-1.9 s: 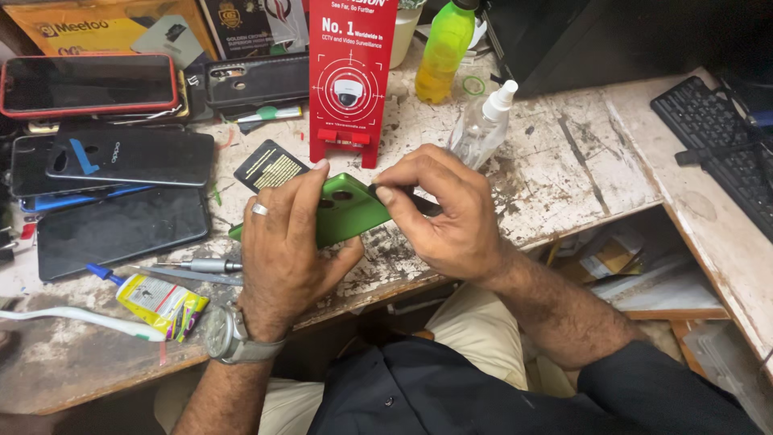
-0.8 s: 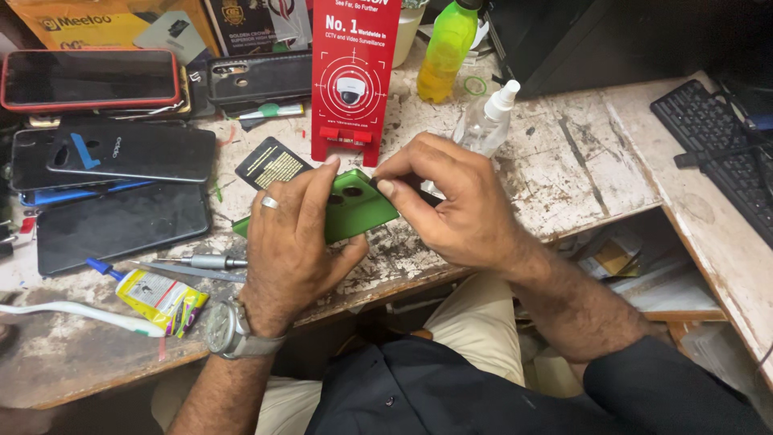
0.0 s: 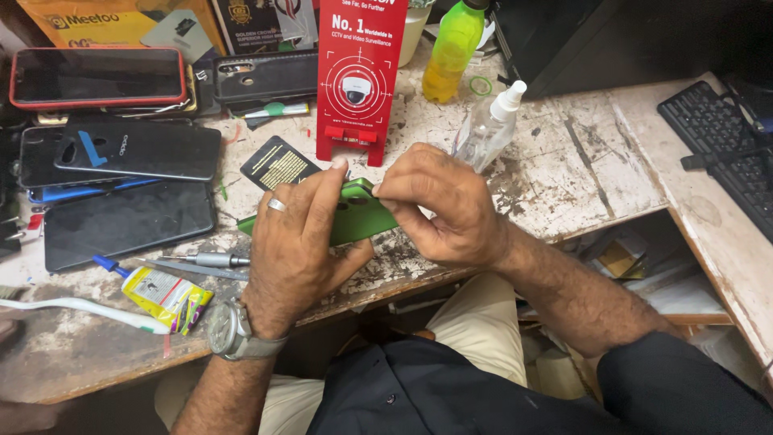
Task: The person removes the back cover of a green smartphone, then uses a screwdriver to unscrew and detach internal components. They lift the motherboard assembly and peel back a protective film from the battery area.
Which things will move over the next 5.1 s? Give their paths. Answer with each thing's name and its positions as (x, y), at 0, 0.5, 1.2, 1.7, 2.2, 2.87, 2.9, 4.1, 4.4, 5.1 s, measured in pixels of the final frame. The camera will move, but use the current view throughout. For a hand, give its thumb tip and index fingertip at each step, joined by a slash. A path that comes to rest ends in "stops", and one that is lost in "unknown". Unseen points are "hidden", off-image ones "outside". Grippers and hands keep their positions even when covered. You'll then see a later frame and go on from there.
thin flat metal pry blade: (389, 198) (386, 200) (382, 196) (383, 197) (391, 193) (418, 195) (419, 195) (425, 177) hidden hidden
left hand: (362, 231)/(340, 161) (364, 233)/(343, 160) (362, 232)/(337, 156) (360, 231)/(333, 152) (360, 228)/(331, 148) (365, 227)/(339, 146) stops
right hand: (384, 202)/(379, 192) (384, 210)/(381, 200) (386, 205)/(379, 193) (383, 202)/(380, 190) (405, 193)/(396, 181) (393, 185)/(390, 179) (393, 183)/(391, 179) (391, 186)/(397, 199) (387, 194)/(388, 189) (399, 199)/(388, 177)

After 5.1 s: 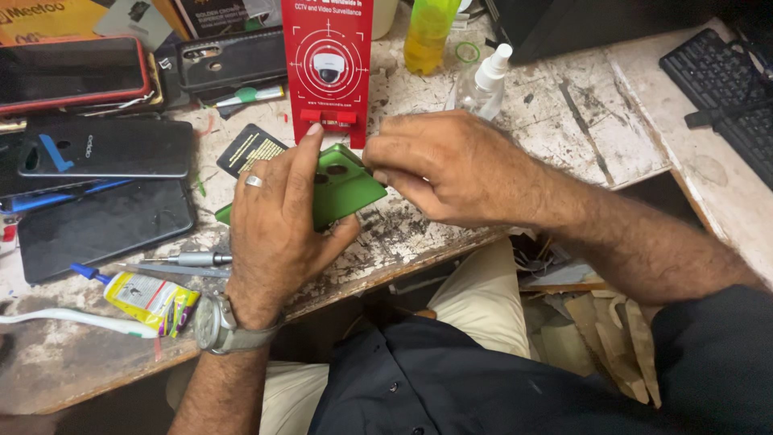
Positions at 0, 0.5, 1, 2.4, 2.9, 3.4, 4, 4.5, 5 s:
green smartphone body: (307, 185) (309, 184) (301, 171) (322, 188) (308, 179) (307, 172) (306, 181) (305, 176) (302, 170)
green phone back cover: (315, 195) (319, 193) (309, 182) (333, 203) (316, 193) (312, 187) (312, 198) (313, 195) (307, 183)
left hand: (349, 211)/(312, 126) (352, 212)/(319, 124) (344, 202)/(286, 116) (290, 180)/(353, 164) (265, 179)/(340, 149) (274, 179)/(341, 151) (267, 191)/(339, 161) (241, 176)/(329, 156) (229, 143)/(320, 128)
right hand: (382, 183)/(369, 161) (399, 189)/(380, 176) (389, 152)/(386, 143) (361, 164)/(361, 140) (346, 158)/(340, 138) (339, 160)/(333, 137) (332, 168)/(329, 151) (329, 159)/(320, 132) (323, 163)/(302, 123)

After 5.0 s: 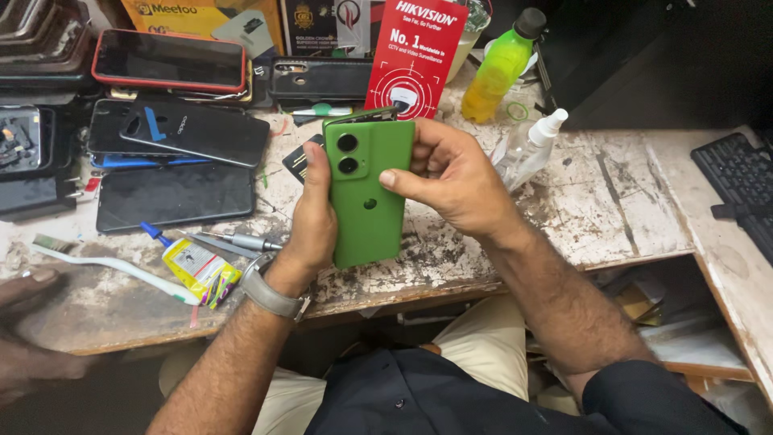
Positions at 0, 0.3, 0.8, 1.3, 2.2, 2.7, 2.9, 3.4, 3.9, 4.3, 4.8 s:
green smartphone body: (360, 181) (346, 154) (315, 159) (283, 151) (288, 190) (326, 216) (323, 228) (322, 246) (323, 248) (307, 260) (334, 292)
green phone back cover: (368, 192) (368, 198) (357, 299) (398, 253) (387, 254) stops
left hand: (307, 145)/(382, 149) (294, 143)/(366, 150) (234, 137)/(343, 117) (187, 134)/(306, 103) (183, 183)/(318, 138) (237, 203)/(334, 159) (238, 209)/(341, 174) (323, 226)/(344, 206) (319, 226)/(340, 207) (302, 243)/(324, 219) (331, 300)/(362, 257)
right hand: (386, 178)/(375, 140) (385, 193)/(380, 168) (383, 315)/(380, 294) (390, 279)/(376, 255) (420, 257)/(428, 213) (373, 293)/(387, 223) (376, 299)/(385, 234) (402, 262)/(410, 211) (407, 255)/(414, 211) (410, 232)/(409, 196) (270, 237)/(260, 216)

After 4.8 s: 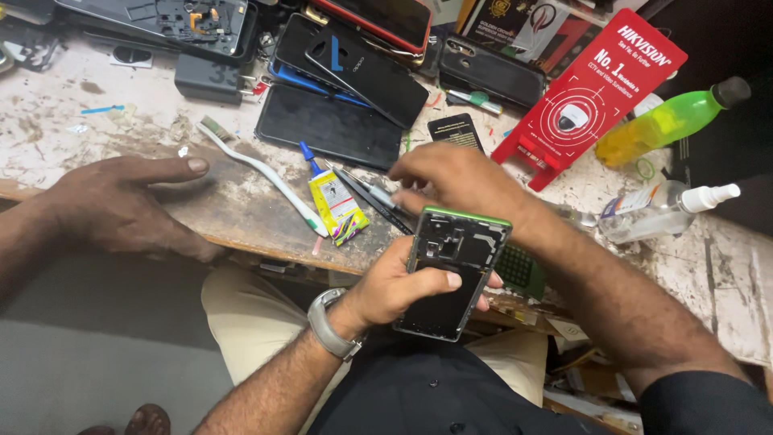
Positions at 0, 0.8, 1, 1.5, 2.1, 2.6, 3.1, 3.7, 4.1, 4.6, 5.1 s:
green smartphone body: (449, 273) (430, 239) (454, 251) (455, 258) (456, 259) (457, 260) (458, 261) (457, 262) (458, 261) (458, 259) (474, 293)
silver precision screwdriver: (386, 199) (595, 186) (612, 235) (603, 250) (570, 246) (570, 243) (578, 242) (582, 243) (587, 239) (566, 247) (584, 259)
left hand: (449, 280)/(485, 251) (387, 195)/(464, 188) (417, 187)/(493, 199) (417, 194)/(497, 240) (421, 198)/(499, 239) (423, 198)/(499, 238) (423, 198)/(497, 240) (423, 196)/(498, 238) (425, 197)/(499, 237) (424, 195)/(502, 240) (450, 222)/(513, 255)
right hand: (400, 199)/(395, 176) (592, 188)/(577, 180) (592, 248)/(587, 223) (558, 255)/(587, 236) (536, 256)/(556, 239) (539, 250)/(546, 223) (541, 237)/(553, 215) (550, 246)/(554, 219) (539, 240)/(558, 202) (548, 257)/(543, 240) (559, 268)/(558, 252)

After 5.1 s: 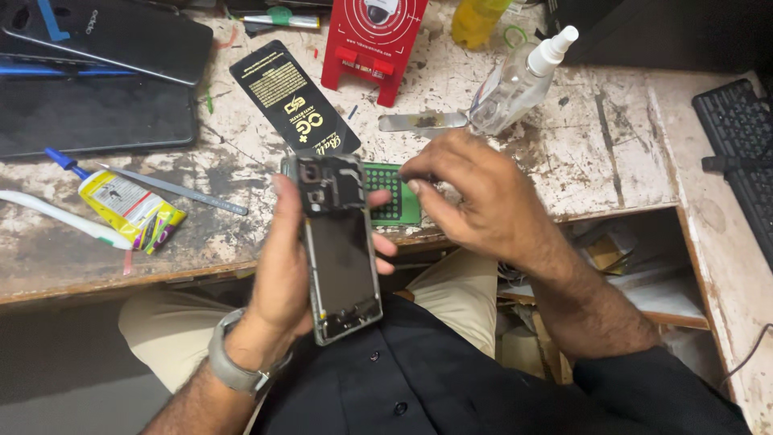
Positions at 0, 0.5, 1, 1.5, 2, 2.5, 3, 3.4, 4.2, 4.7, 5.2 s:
green smartphone body: (335, 248) (349, 247) (349, 241) (352, 242) (347, 231) (343, 228) (343, 229) (331, 238) (340, 240) (343, 240) (345, 237)
silver precision screwdriver: (411, 176) (423, 187) (380, 207) (371, 207) (379, 192) (385, 186) (387, 191) (419, 179) (375, 207) (359, 209) (351, 206)
left hand: (270, 182)/(374, 190) (283, 178)/(390, 191) (280, 178)/(386, 206) (293, 181)/(387, 202) (284, 168)/(387, 190) (277, 165)/(377, 174) (278, 162)/(379, 181) (260, 174)/(377, 184) (268, 176)/(374, 193) (281, 179)/(367, 186) (282, 174)/(370, 180)
right hand: (419, 188)/(411, 172) (432, 199)/(431, 182) (393, 223)/(389, 203) (387, 238)/(380, 195) (388, 202)/(382, 169) (383, 192)/(383, 167) (389, 203)/(388, 183) (424, 189)/(420, 174) (382, 223)/(381, 203) (357, 233)/(359, 201) (363, 221)/(358, 198)

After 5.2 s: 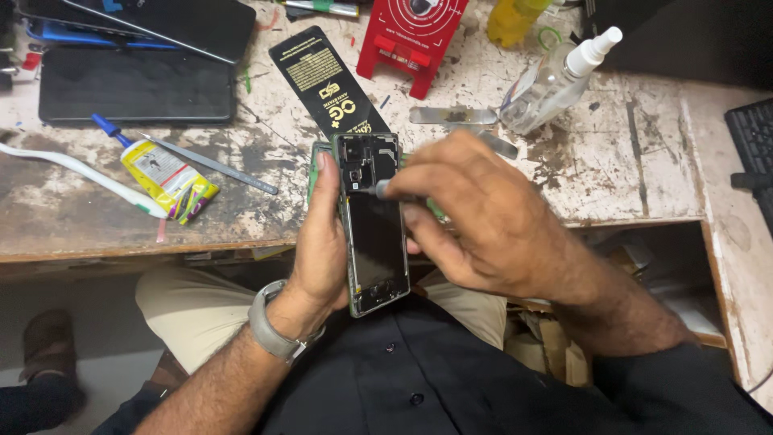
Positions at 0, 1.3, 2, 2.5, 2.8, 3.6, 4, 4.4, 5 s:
silver precision screwdriver: (386, 188) (395, 184) (432, 186) (441, 172) (450, 174) (454, 170) (443, 166) (449, 164) (457, 166)
left hand: (314, 156)/(398, 169) (310, 150)/(394, 162) (310, 174)/(409, 187) (308, 174)/(414, 190) (307, 172)/(409, 182) (316, 172)/(412, 184) (312, 167)/(406, 172) (306, 166)/(403, 172) (301, 165)/(403, 172)
right hand: (396, 205)/(396, 181) (395, 199)/(397, 174) (434, 192)/(431, 180) (442, 187)/(446, 168) (455, 186)/(456, 171) (439, 183)/(452, 142) (438, 168)/(452, 132) (448, 170)/(454, 132) (467, 179)/(463, 160)

